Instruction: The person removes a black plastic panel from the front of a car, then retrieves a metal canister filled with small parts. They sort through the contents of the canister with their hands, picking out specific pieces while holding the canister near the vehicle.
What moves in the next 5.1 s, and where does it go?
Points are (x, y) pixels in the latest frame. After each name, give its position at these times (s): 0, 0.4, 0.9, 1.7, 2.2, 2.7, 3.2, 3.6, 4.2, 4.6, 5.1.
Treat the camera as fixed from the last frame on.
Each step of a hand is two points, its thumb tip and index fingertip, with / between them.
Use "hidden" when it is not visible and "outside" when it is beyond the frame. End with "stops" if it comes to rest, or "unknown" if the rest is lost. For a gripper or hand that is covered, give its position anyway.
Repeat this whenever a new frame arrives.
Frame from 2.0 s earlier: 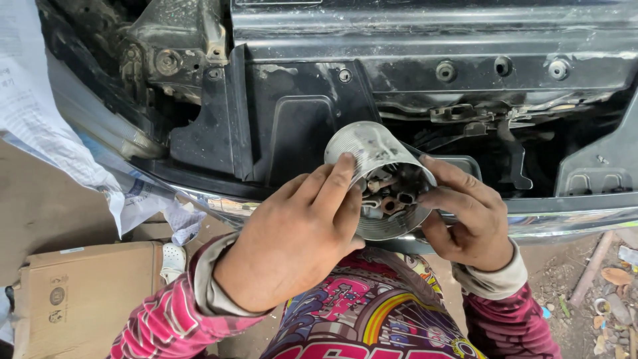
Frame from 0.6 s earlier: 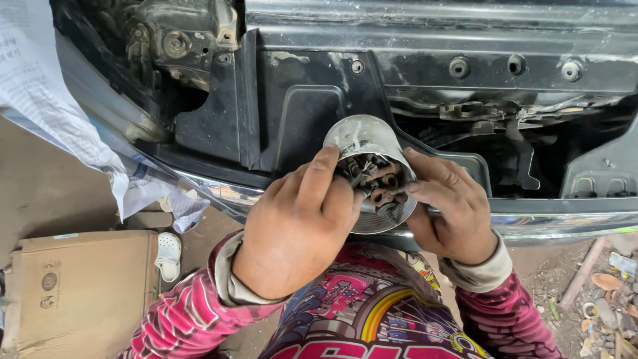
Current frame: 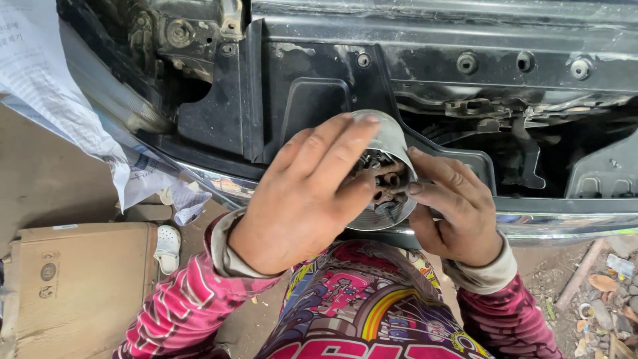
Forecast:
metal can of small parts: (375, 172) (378, 175) (370, 173) (371, 174) (367, 178) (369, 175) (371, 178) (372, 181) (367, 181) (363, 177) (355, 162)
left hand: (362, 195)/(361, 177) (386, 230)/(365, 188) (377, 197)/(374, 188) (340, 178)/(328, 166) (364, 183)/(354, 174) (356, 176)/(366, 154) (375, 181)/(356, 186) (357, 189)/(347, 180) (345, 213)/(345, 193) (297, 182)/(309, 164) (378, 207)/(368, 204)
right hand: (415, 197)/(415, 184) (406, 200)/(405, 185) (401, 186)/(401, 163) (403, 195)/(405, 182) (401, 198)/(397, 186) (402, 191)/(401, 174) (392, 195)/(397, 176) (401, 190)/(395, 171) (391, 198)/(392, 178) (403, 196)/(396, 175) (398, 193)/(394, 171)

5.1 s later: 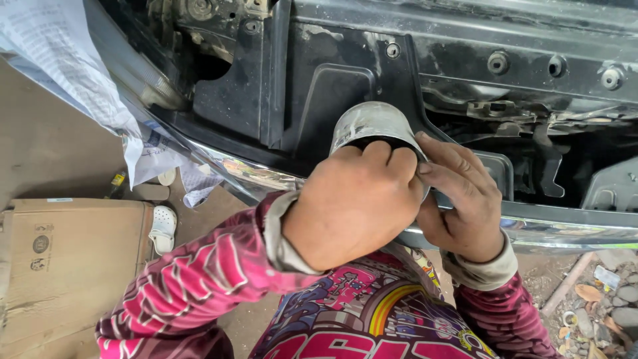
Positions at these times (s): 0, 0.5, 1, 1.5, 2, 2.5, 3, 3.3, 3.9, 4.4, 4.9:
metal can of small parts: (379, 152) (388, 163) (382, 164) (386, 167) (374, 150) (377, 163) (375, 168) (368, 158) (370, 161) (378, 170) (390, 169)
small black plastic clip: hidden hidden (405, 172) (478, 164) (458, 168) (457, 168) (449, 166) (448, 167) (450, 167) (457, 173) hidden
small black plastic clip: hidden hidden hidden hidden hidden hidden hidden hidden hidden (396, 161) (409, 131)
left hand: (400, 200)/(390, 195) (374, 186)/(376, 166) (387, 182)/(399, 161) (378, 188)/(393, 167) (405, 194)/(396, 186) (340, 197)/(343, 176) (343, 191)/(349, 169) (384, 209)/(373, 206) (389, 210)/(380, 205) (344, 187)/(383, 169) (392, 183)/(391, 145)
right hand: (417, 188)/(421, 165) (431, 186)/(423, 167) (405, 181)/(418, 160) (497, 181)/(494, 150) (426, 159)/(419, 142) (423, 159)/(420, 142) (419, 159)/(415, 142) (415, 158)/(413, 142) (417, 155)/(417, 142) (425, 159)/(422, 149) (435, 155)/(433, 146)

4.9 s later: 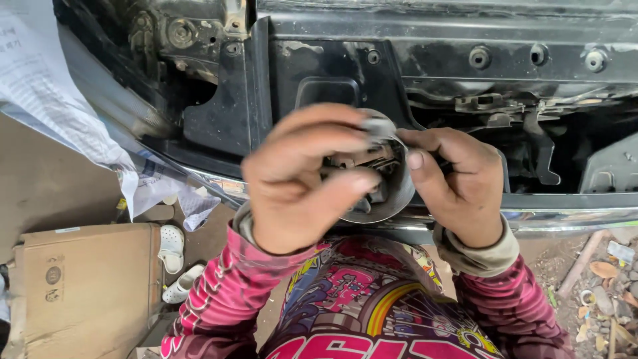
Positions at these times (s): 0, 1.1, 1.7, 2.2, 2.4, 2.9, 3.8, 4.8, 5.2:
metal can of small parts: (373, 168) (355, 167) (359, 173) (355, 170) (359, 169) (360, 167) (386, 173) (376, 175) (386, 177)
small black plastic clip: (377, 128) (299, 150) (304, 155) (302, 148) (305, 158) (312, 152) (366, 127) (350, 133) (370, 134)
left hand: (366, 178)/(360, 142) (336, 149)/(344, 129) (342, 157)/(351, 139) (339, 145)/(343, 132) (340, 147)/(339, 130) (346, 145)/(351, 129) (403, 138)/(408, 127) (390, 142)/(398, 133) (410, 145)/(414, 138)
right hand: (413, 150)/(412, 142) (372, 184)/(365, 141) (384, 179)/(392, 170) (387, 218)/(406, 204) (401, 201)/(414, 196) (388, 211)/(378, 205) (442, 183)/(448, 180) (426, 198)/(430, 187) (419, 202)/(417, 190)

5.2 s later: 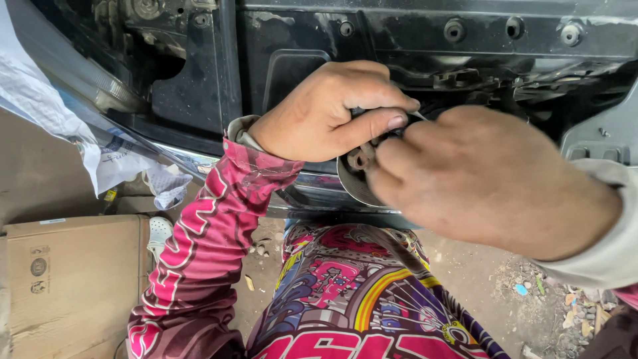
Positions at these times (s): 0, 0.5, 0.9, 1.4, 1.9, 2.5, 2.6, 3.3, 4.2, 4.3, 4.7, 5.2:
metal can of small parts: (377, 156) (384, 153) (406, 154) (438, 147) (446, 148) (454, 165) (452, 164) (459, 168) (462, 173) (463, 173) (466, 175) (459, 175)
small black plastic clip: (356, 112) (370, 102) hidden hidden hidden hidden hidden hidden hidden hidden (447, 124) (435, 125)
left hand: (399, 120)/(402, 111) (410, 115)/(421, 108) (446, 121)/(448, 115) (516, 77)/(509, 72) (426, 132)/(440, 108) (456, 137)/(471, 116) (451, 142)/(469, 119) (469, 143)/(487, 125) (475, 151)/(489, 131) (477, 153)/(492, 134) (473, 174)/(492, 147) (451, 178)/(478, 150)
right hand: (414, 179)/(411, 166) (404, 163)/(404, 154) (459, 166)/(453, 149) (453, 198)/(442, 189) (398, 198)/(404, 175) (451, 184)/(436, 157) (458, 193)/(441, 166) (444, 177)/(456, 142) (479, 211)/(475, 185) (479, 203)/(474, 171) (469, 217)/(465, 192) (461, 248)/(454, 220)

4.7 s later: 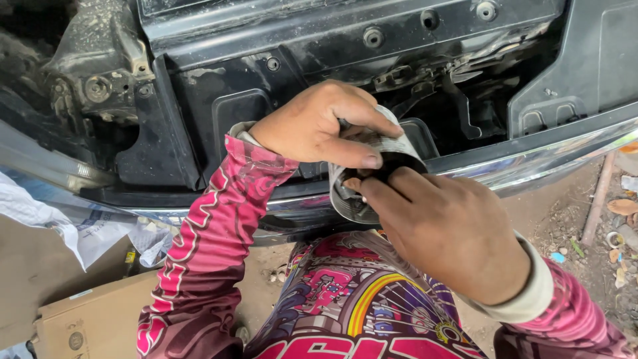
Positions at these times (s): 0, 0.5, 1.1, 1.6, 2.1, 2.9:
metal can of small parts: (375, 168) (368, 169) (379, 164) (364, 159) (376, 163) (374, 164)
small black plastic clip: (343, 124) (331, 128) (349, 113) (330, 105) (345, 110) hidden
left hand: (377, 166)/(394, 135) (358, 174)/(383, 141) (383, 153)/(398, 130) (361, 135)/(379, 116) (379, 139)/(394, 120) (383, 144)/(393, 123)
right hand: (385, 207)/(374, 184) (387, 239)/(374, 213) (404, 219)/(381, 176) (388, 202)/(367, 161) (398, 203)/(382, 169) (375, 186)/(365, 164)

